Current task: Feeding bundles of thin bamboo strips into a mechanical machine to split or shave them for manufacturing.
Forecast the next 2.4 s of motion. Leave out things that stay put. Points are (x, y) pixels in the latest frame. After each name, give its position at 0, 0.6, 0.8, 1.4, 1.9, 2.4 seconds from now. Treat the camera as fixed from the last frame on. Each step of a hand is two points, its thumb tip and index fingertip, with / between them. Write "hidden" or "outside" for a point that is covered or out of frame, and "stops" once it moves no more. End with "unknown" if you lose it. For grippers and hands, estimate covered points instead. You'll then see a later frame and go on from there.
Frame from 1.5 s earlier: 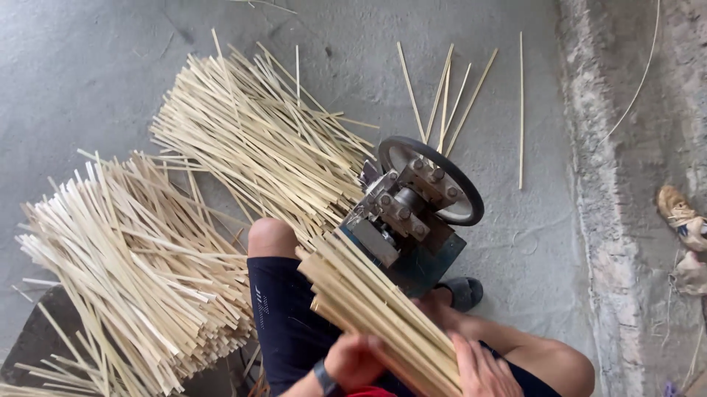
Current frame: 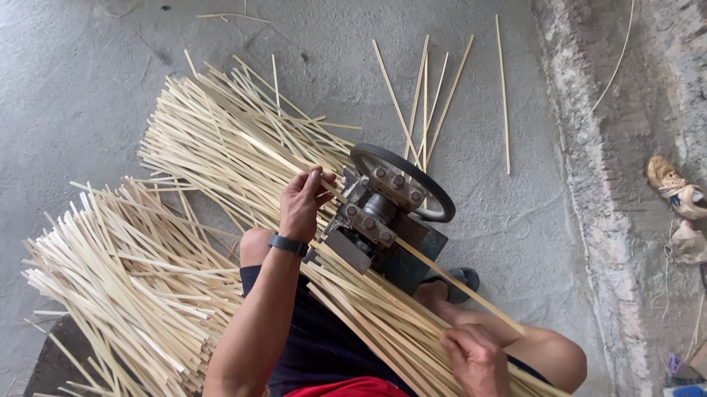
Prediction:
thin bamboo strip: (418, 256) (291, 131) (245, 86) (236, 68) (230, 85) (267, 76)
thin bamboo strip: hidden (488, 310) (494, 312) (257, 138) (185, 81) (246, 76)
thin bamboo strip: hidden hidden hidden (486, 332) (510, 316) (333, 193)
left hand: (314, 172)/(322, 168) (280, 156)/(292, 152) (289, 158)/(299, 163) (296, 154)/(309, 158) (265, 149)/(280, 152) (306, 157)/(314, 163)
right hand: (446, 337)/(449, 330) (501, 317)/(502, 311) (455, 314)/(461, 301) (514, 345)/(520, 341) (482, 322)/(487, 301) (451, 336)/(454, 330)

